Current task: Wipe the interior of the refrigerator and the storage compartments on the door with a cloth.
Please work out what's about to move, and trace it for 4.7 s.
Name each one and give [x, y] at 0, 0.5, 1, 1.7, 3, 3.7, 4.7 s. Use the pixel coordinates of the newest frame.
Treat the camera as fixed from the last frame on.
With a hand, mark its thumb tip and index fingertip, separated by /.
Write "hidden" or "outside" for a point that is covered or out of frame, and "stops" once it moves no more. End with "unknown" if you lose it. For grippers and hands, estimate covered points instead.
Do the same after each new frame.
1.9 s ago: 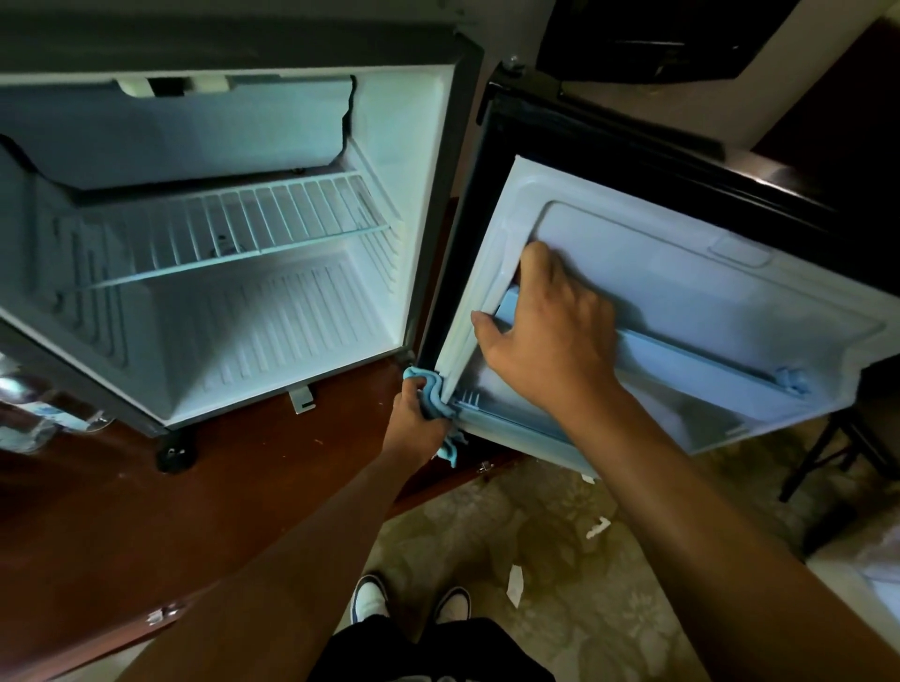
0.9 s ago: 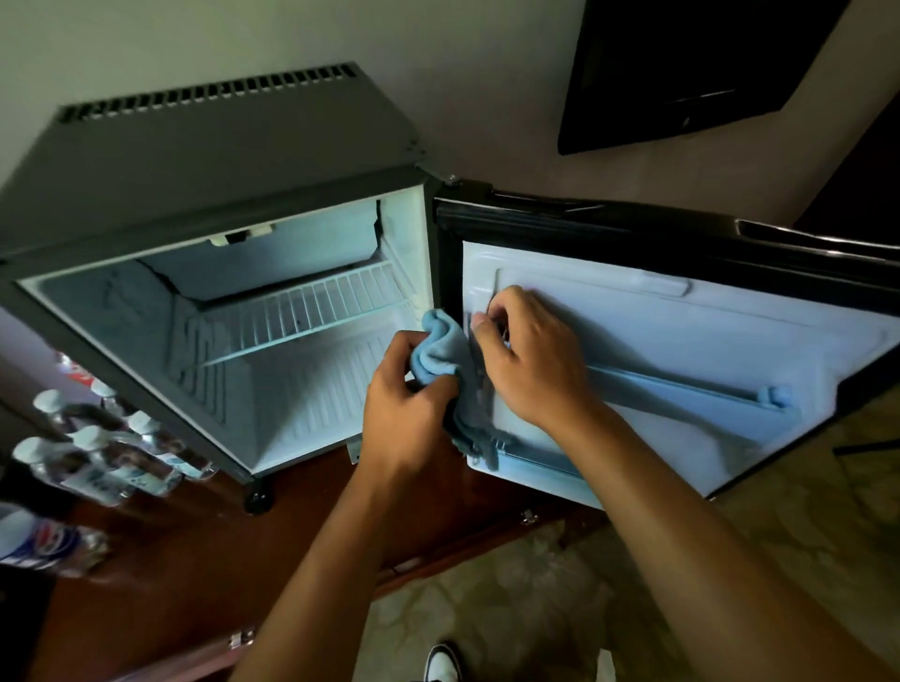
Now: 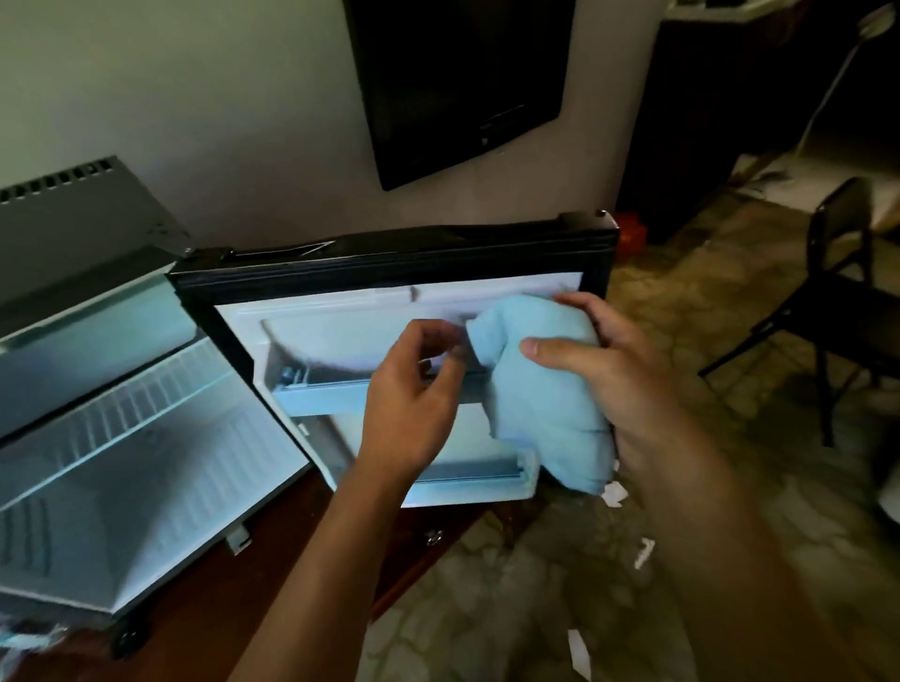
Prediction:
light blue cloth: [541, 387] [587, 377] [559, 418] [554, 430] [561, 418] [546, 465] [547, 486]
black mini fridge door with white lining: [408, 363] [417, 366] [416, 367] [418, 367] [417, 365] [417, 369] [416, 392]
left hand: [459, 356]/[465, 342] [522, 382]/[511, 362] [524, 383]/[508, 363] [524, 380]/[506, 361] [524, 384]/[507, 364] [525, 393]/[505, 374] [519, 420]/[500, 399]
right hand: [524, 340]/[538, 298] [568, 338]/[596, 328] [567, 367]/[563, 363] [561, 383]/[570, 379] [569, 372]/[576, 368] [565, 421]/[567, 412] [557, 432]/[567, 434]

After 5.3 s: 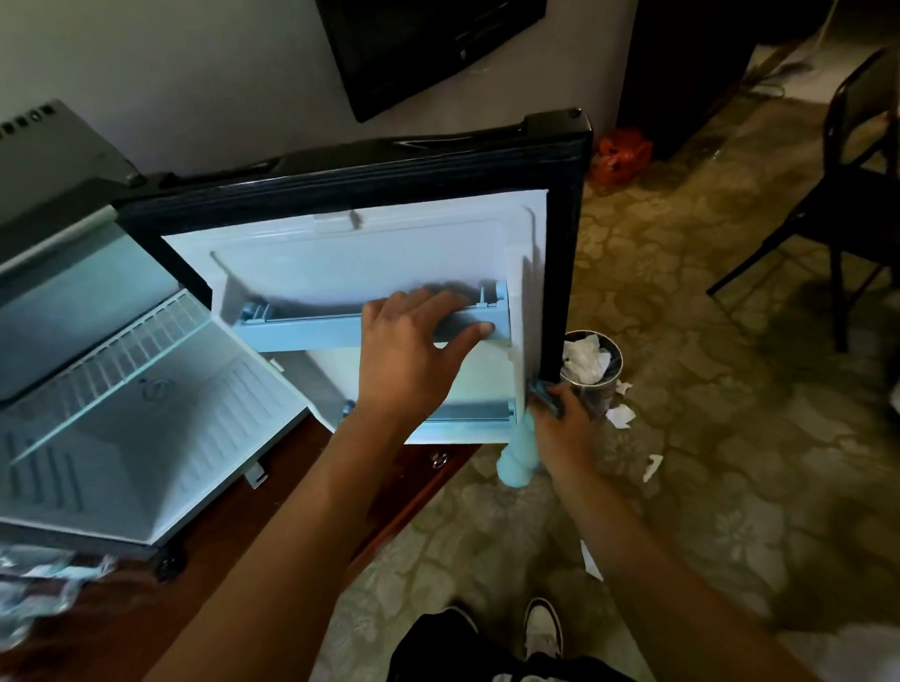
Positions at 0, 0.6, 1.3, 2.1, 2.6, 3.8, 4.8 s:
light blue cloth: [525, 439] [526, 385] [522, 439] [541, 284] [498, 259] [270, 229] [303, 242]
black mini fridge door with white lining: [380, 298] [379, 293] [380, 280] [379, 279] [383, 270] [383, 270] [389, 266]
left hand: [487, 321]/[468, 304] [493, 308]/[473, 294] [492, 302]/[474, 289] [496, 284]/[479, 267] [427, 271]/[428, 256] [245, 235]/[198, 224] [244, 288]/[232, 324]
right hand: [535, 391]/[535, 389] [537, 341]/[543, 331] [540, 418]/[538, 407] [551, 270]/[556, 250] [503, 238]/[514, 213] [327, 208]/[321, 183] [246, 271]/[239, 251]

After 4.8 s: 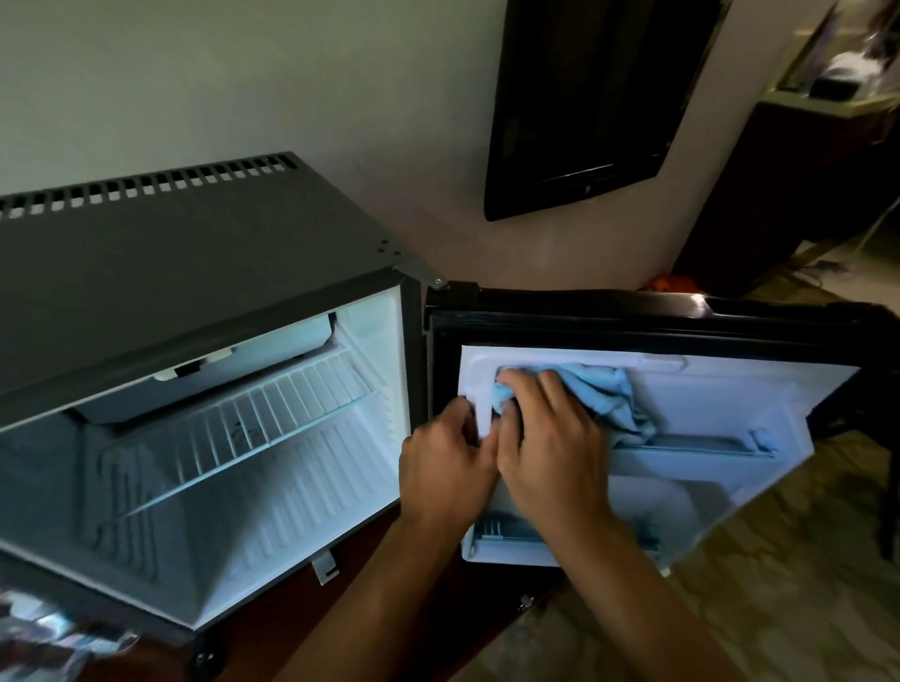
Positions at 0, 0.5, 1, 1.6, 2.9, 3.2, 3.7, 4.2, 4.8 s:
light blue cloth: [591, 394] [590, 377] [576, 373] [569, 376] [582, 376] [596, 379] [594, 372] [611, 385] [570, 376]
black mini fridge door with white lining: [640, 429] [634, 424] [628, 413] stops
right hand: [510, 401]/[503, 376] [547, 388]/[577, 409] [536, 399]/[564, 405] [543, 404]/[556, 403] [546, 389]/[566, 399] [570, 390]/[581, 406] [568, 388]/[572, 408] [643, 361]/[637, 381] [532, 388]/[551, 402]

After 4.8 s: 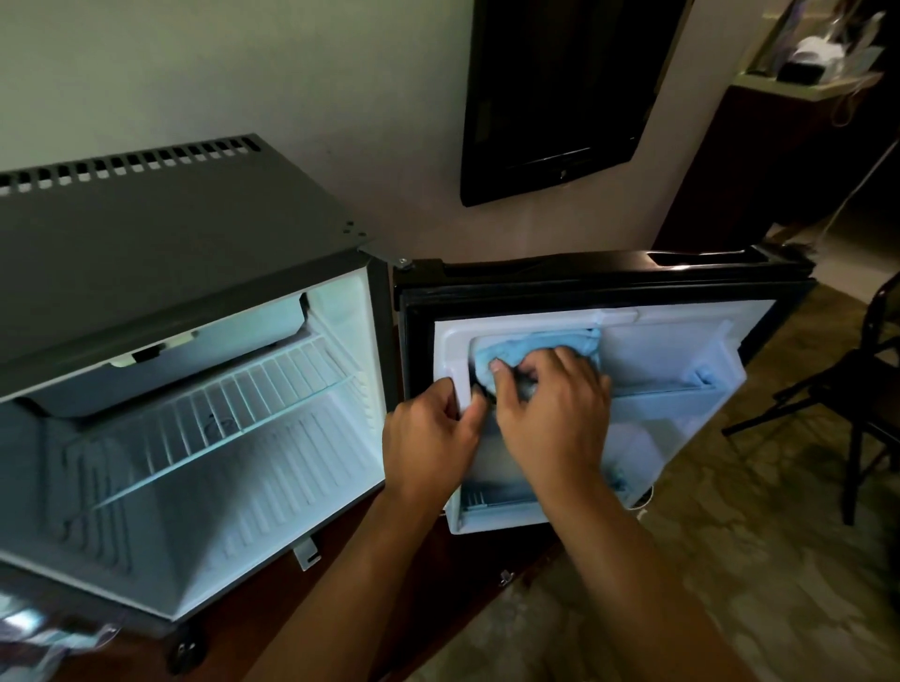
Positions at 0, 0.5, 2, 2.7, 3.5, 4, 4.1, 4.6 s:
light blue cloth: [537, 352] [605, 349] [583, 352] [627, 349] [552, 341] [635, 347] [631, 345] [562, 331]
black mini fridge door with white lining: [591, 387] [581, 381] [580, 385] [574, 384] [572, 380] stops
right hand: [501, 365]/[519, 378] [592, 366]/[596, 377] [556, 373]/[565, 389] [611, 352]/[613, 371] [526, 354]/[532, 368] [642, 338]/[651, 372] [639, 335]/[644, 368] [541, 340]/[548, 359]

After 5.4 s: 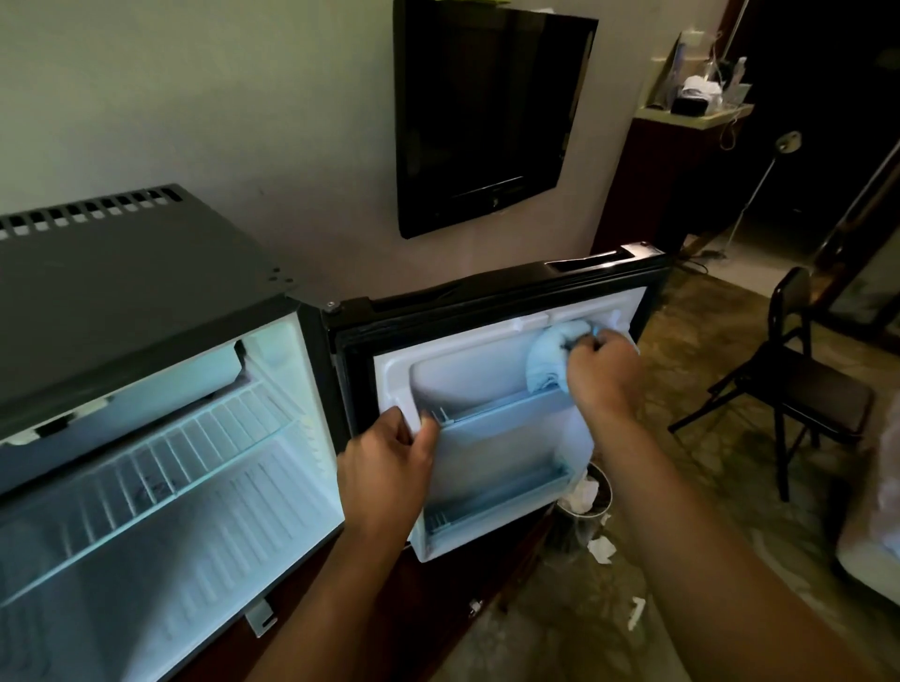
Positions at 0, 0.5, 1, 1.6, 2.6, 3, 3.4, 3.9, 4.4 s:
light blue cloth: [558, 353] [548, 358] [553, 337] [618, 318] [544, 347] [551, 331] [542, 340] [490, 380] [468, 447]
black mini fridge door with white lining: [501, 397] [498, 396] [499, 394] [503, 390] [485, 355] [485, 346] [484, 343] [492, 334] [506, 344]
left hand: [424, 419]/[397, 458] [426, 418]/[396, 460] [433, 409]/[399, 460] [507, 419]/[513, 391] [456, 412]/[469, 381] [465, 405]/[469, 384] [462, 404]/[467, 388] [470, 387]/[468, 394] [483, 388]/[478, 384]
right hand: [587, 336]/[578, 340] [580, 331]/[569, 351] [516, 349]/[559, 339] [634, 312]/[653, 293] [531, 349]/[544, 340] [543, 327]/[553, 322] [541, 331]/[548, 327] [476, 392]/[483, 379] [437, 452]/[449, 423]

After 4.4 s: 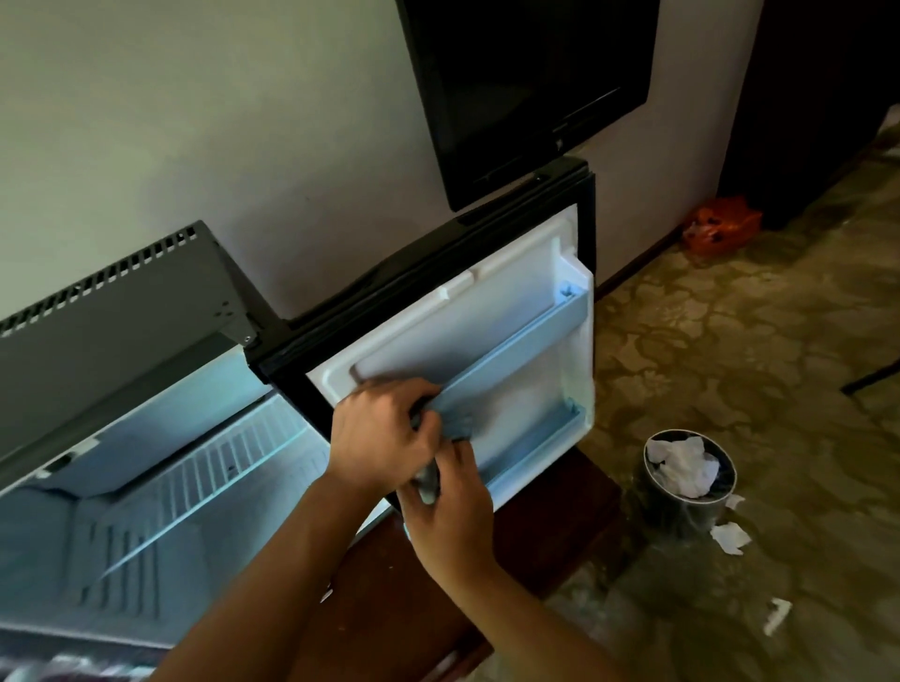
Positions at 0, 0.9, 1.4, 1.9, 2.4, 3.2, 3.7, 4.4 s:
light blue cloth: [433, 464] [429, 493] [429, 489] [440, 502] [433, 514] [428, 483] [470, 453] [462, 470]
black mini fridge door with white lining: [464, 349] [473, 368] stops
left hand: [429, 405]/[438, 396] [452, 421]/[427, 422] stops
right hand: [395, 472]/[413, 438] [427, 504]/[422, 485] [421, 494]/[415, 482] [437, 506]/[430, 487] [426, 485]/[418, 472] [418, 467]/[420, 456] [489, 430]/[496, 425] [465, 436]/[477, 437]

